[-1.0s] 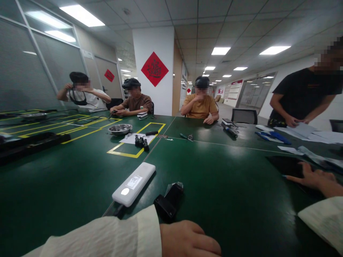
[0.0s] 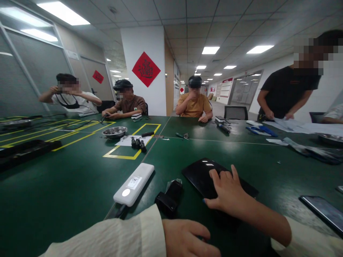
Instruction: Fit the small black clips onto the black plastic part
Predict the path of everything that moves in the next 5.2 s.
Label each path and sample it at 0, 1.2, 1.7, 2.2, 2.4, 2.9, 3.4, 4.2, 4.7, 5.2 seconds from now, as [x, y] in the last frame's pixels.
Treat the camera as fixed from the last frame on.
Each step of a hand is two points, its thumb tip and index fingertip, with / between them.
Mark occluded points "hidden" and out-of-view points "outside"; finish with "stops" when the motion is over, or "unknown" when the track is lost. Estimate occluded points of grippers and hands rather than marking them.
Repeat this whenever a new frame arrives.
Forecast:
glossy black plastic panel: [214, 180] [216, 204] stops
small black clip with clear film: [169, 198] [169, 198] [169, 198] [169, 198] [169, 198] [169, 198] [170, 192] [187, 179] [217, 178] [222, 183]

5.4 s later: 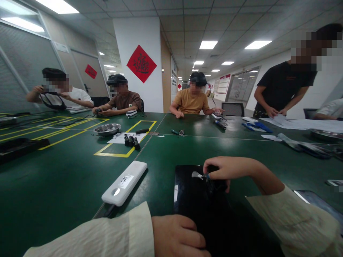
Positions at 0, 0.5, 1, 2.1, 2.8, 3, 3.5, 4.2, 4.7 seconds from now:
glossy black plastic panel: [202, 204] [202, 204] [202, 204] [202, 204] [188, 225] [188, 223] [192, 213] [199, 206] [200, 182]
small black clip with clear film: [214, 181] [211, 182] [207, 181] [206, 181] hidden hidden hidden [213, 178] [214, 177]
left hand: outside outside outside [192, 228]/[200, 233] [175, 186]/[183, 186] [173, 184]/[183, 186] [172, 177]/[178, 188] [164, 165]/[169, 169] [183, 175]/[185, 182]
right hand: [209, 179]/[205, 176] [207, 184]/[206, 181] [202, 182]/[200, 178] [211, 168]/[213, 166] [187, 191]/[180, 186] [183, 190]/[178, 189] [195, 181]/[194, 161] [217, 171]/[210, 162] [216, 173]/[210, 164]

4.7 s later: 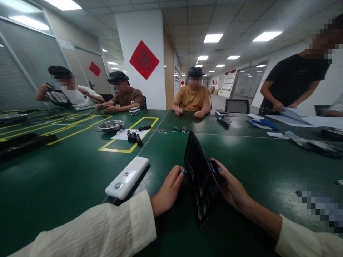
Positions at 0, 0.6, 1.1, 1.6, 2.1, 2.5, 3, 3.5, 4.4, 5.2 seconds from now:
glossy black plastic panel: [200, 178] [197, 180] [196, 180] [194, 181] [195, 183] [194, 183] [194, 183] [195, 184] [194, 183] [193, 183]
small black clip with clear film: [215, 173] [212, 175] [211, 175] [210, 176] stops
left hand: [183, 171]/[186, 178] [185, 174]/[187, 181] [184, 174]/[188, 181] [186, 174]/[188, 182] [185, 174]/[186, 186] [185, 175]/[187, 182] stops
right hand: [217, 170]/[211, 161] [214, 174]/[208, 163] [214, 174]/[208, 163] [214, 174]/[208, 164] [213, 176]/[208, 166] [212, 175]/[208, 166] [213, 175]/[209, 166] [215, 174]/[208, 166] [215, 175]/[209, 167] [214, 177]/[209, 167]

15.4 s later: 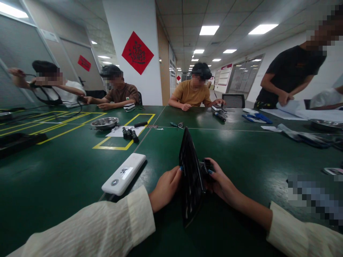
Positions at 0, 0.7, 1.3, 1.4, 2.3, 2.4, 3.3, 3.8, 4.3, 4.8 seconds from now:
left hand: [183, 169]/[186, 177] [183, 170]/[184, 178] [184, 169]/[186, 179] [183, 169]/[186, 180] [183, 170]/[184, 178] [182, 170]/[184, 177] [185, 169]/[186, 181] [184, 169]/[187, 180] [183, 168]/[182, 185] [184, 170]/[184, 183]

